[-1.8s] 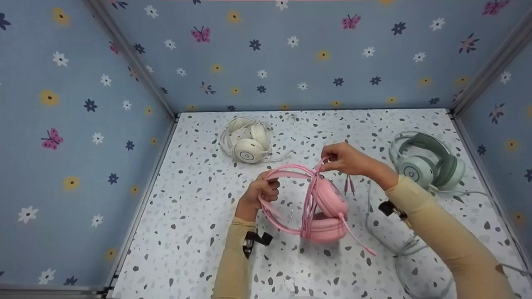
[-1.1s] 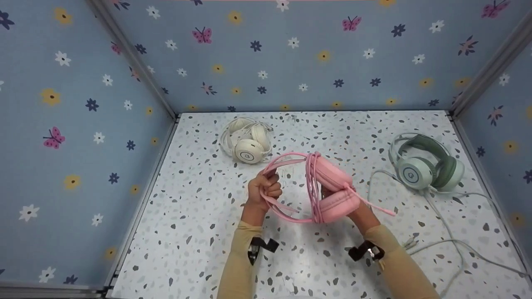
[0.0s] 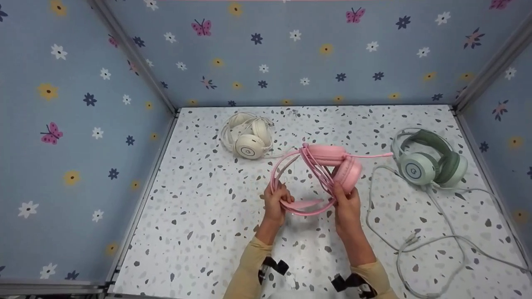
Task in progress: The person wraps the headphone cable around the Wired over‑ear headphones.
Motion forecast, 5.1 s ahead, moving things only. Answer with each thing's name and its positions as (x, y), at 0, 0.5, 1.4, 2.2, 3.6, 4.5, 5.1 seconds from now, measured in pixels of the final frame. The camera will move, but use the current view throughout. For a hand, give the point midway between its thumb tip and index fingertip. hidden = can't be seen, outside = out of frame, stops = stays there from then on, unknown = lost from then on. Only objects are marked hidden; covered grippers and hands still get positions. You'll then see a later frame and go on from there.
pink wired headphones: (316, 178) (317, 181) (311, 206) (314, 183) (310, 134) stops
left hand: (279, 186) (283, 186) (293, 189) (293, 169) (289, 127) (283, 134) (272, 203)
right hand: (333, 177) (333, 178) (323, 187) (342, 174) (328, 210) (323, 214) (323, 217)

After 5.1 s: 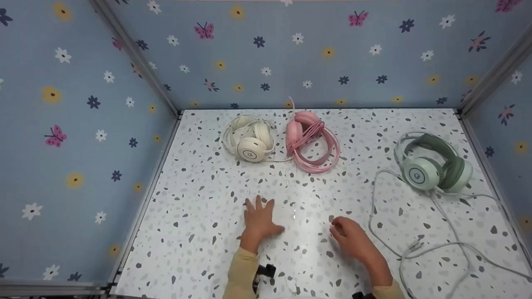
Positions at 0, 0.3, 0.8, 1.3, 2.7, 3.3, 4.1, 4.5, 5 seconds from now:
green wired headphones: (433, 164) (433, 164) (433, 164) (434, 164) (389, 175) (332, 198) (311, 206) (311, 209) (312, 213)
left hand: (273, 207) (269, 213) (269, 212) (266, 206) (265, 202) (281, 189) (284, 198) (278, 199) (275, 200)
right hand: (324, 222) (325, 224) (332, 214) (390, 156) (358, 187) (316, 213) (304, 223) (309, 220) (346, 212)

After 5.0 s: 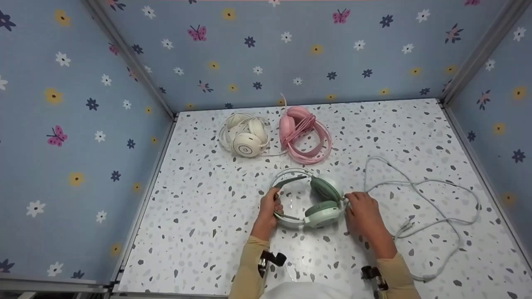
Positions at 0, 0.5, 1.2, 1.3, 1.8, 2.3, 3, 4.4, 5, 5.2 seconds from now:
green wired headphones: (308, 199) (301, 199) (309, 212) (309, 212) (313, 211) (309, 179) (294, 154) (309, 170) (315, 177) (315, 179)
left hand: (272, 190) (263, 187) (273, 188) (274, 189) (274, 185) (268, 170) (254, 160) (273, 161) stops
right hand: (340, 198) (342, 199) (324, 198) (323, 197) (320, 172) (312, 183) (310, 204) (326, 163) (326, 147) (326, 147)

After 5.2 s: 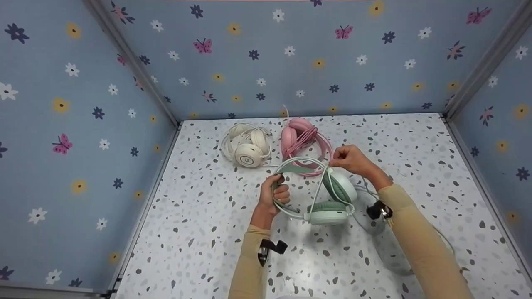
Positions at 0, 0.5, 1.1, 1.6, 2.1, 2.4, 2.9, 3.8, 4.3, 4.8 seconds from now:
green wired headphones: (315, 192) (311, 184) (299, 163) (288, 158) (286, 161) (295, 164) (315, 182) (319, 200) (318, 178) (307, 166)
left hand: (273, 176) (269, 173) (259, 166) (250, 165) (249, 167) (256, 166) (281, 168) (278, 177) (273, 167) (263, 162)

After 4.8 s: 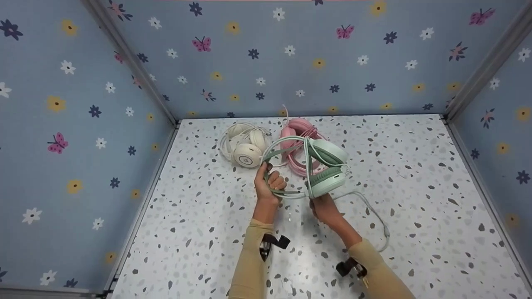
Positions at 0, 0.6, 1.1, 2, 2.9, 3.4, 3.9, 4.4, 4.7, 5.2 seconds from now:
green wired headphones: (306, 167) (300, 164) (292, 168) (305, 183) (303, 188) (300, 185) (298, 176) (283, 157) (275, 156) (279, 161)
left hand: (262, 163) (254, 162) (251, 163) (261, 171) (257, 172) (255, 172) (250, 171) (238, 165) (230, 163) (238, 163)

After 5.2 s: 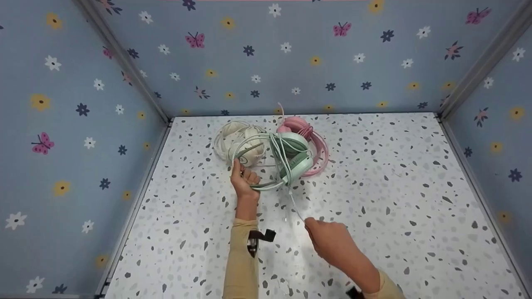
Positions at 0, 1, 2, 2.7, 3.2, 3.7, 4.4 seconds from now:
green wired headphones: (275, 160) (306, 187) (308, 188) (346, 147) (363, 138) (361, 140) (361, 142)
left hand: (233, 163) (261, 165) (272, 171) (278, 173) (279, 186) (282, 189) (285, 190)
right hand: (303, 225) (311, 170) (322, 171) (364, 137) (379, 128) (377, 135) (372, 131)

